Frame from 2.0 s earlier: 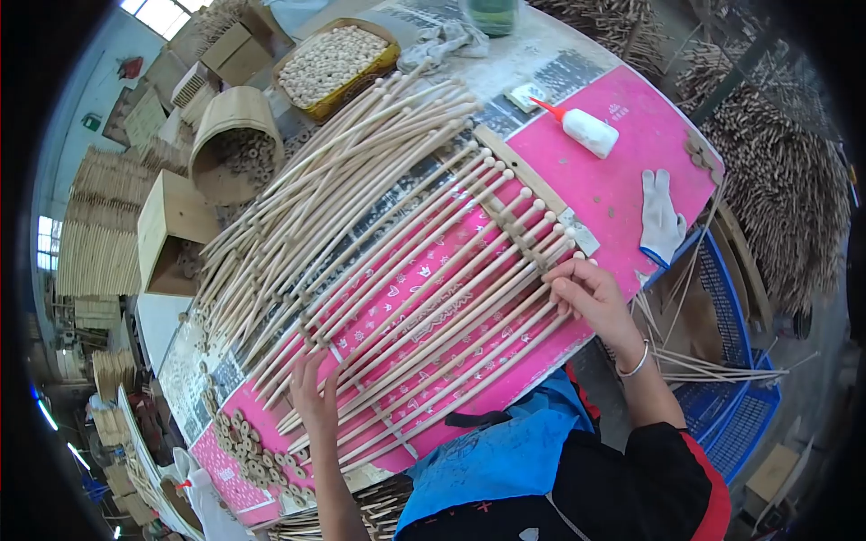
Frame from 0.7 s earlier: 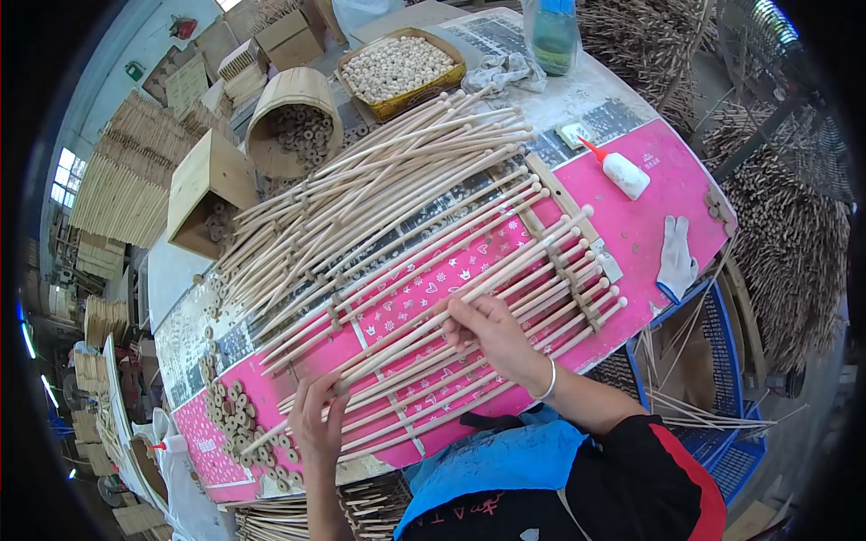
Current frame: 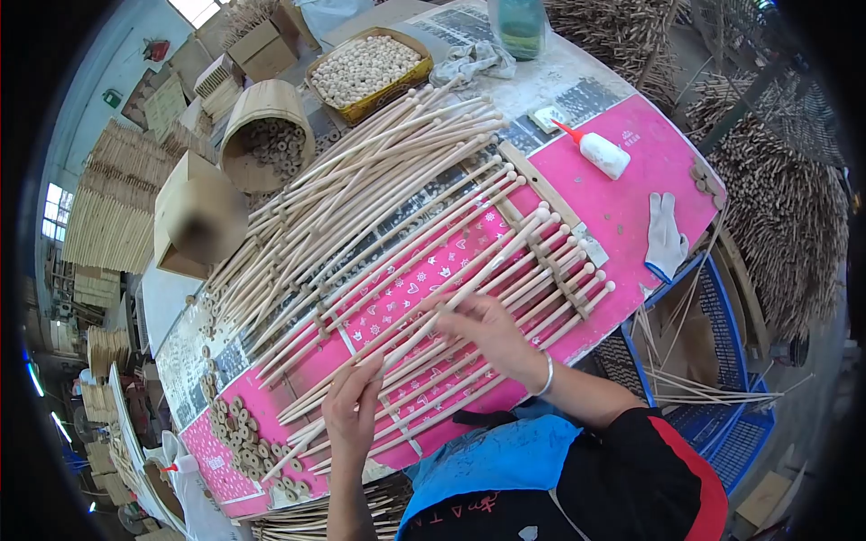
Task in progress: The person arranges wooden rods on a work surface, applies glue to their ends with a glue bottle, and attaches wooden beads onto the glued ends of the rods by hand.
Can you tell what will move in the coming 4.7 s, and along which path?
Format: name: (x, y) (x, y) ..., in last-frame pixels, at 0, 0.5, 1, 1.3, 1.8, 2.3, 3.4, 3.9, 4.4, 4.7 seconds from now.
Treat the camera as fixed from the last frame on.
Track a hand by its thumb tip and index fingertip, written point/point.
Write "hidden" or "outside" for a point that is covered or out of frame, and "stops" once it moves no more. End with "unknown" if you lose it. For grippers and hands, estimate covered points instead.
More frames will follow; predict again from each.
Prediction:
wooden rod with bead tip and ring: (406, 346) (413, 350) (464, 375) (488, 382) (485, 385) (480, 392) stops
wooden rod with bead tip and ring: (388, 280) (388, 280) (388, 280) (388, 280) (388, 280) (388, 280) (407, 317) (409, 335) (402, 343) (396, 352)
left hand: (377, 379)/(375, 358) (373, 393)/(373, 374) (410, 409)/(414, 391) (444, 404)/(451, 389) (450, 385)/(454, 370) (379, 346)/(372, 322) (339, 402)/(329, 375) (379, 373)/(364, 333) (370, 393)/(372, 368) (365, 399)/(364, 376)
right hand: (438, 319)/(424, 311) (497, 290)/(481, 274) (549, 324)/(538, 312) (585, 319)/(580, 322) (608, 298)/(600, 301) (597, 301)/(589, 301) (412, 299)/(398, 317) (399, 354)/(385, 340) (458, 285)/(446, 280) (469, 275)/(458, 266)

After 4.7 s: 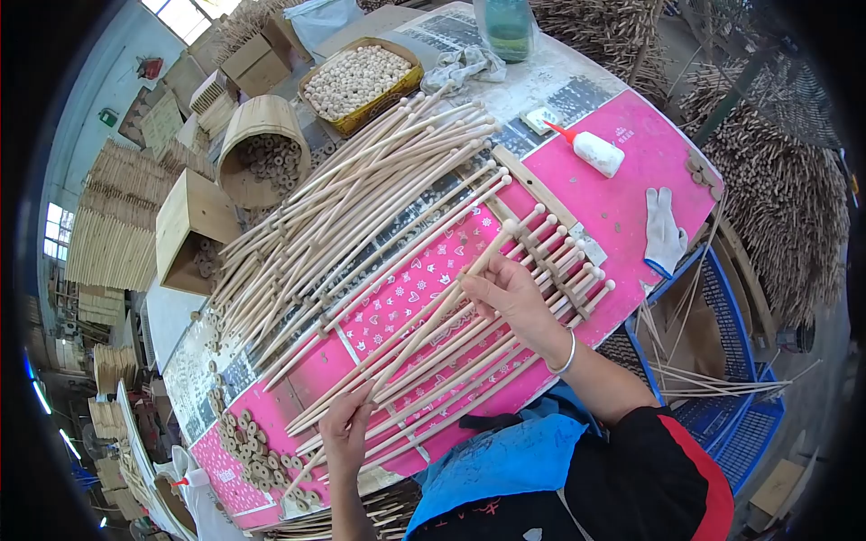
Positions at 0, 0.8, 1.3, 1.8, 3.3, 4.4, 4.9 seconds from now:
wooden rod with bead tip and ring: (401, 360) (398, 353) (396, 304) (405, 310) stops
wooden rod with bead tip and ring: (379, 281) (379, 281) (379, 281) (379, 281) (402, 353) (388, 357) (391, 357)
left hand: (370, 408)/(368, 386) (366, 393)/(366, 373) (390, 311)/(396, 292) (389, 305)/(389, 283) (380, 378)/(360, 342) (354, 395)/(353, 378) (354, 389)/(354, 374)
right hand: (466, 282)/(456, 274) (481, 270)/(474, 272) (561, 223)/(546, 229) (549, 229)/(534, 235) (392, 350)/(382, 347) (466, 284)/(455, 276) (468, 286)/(464, 277)

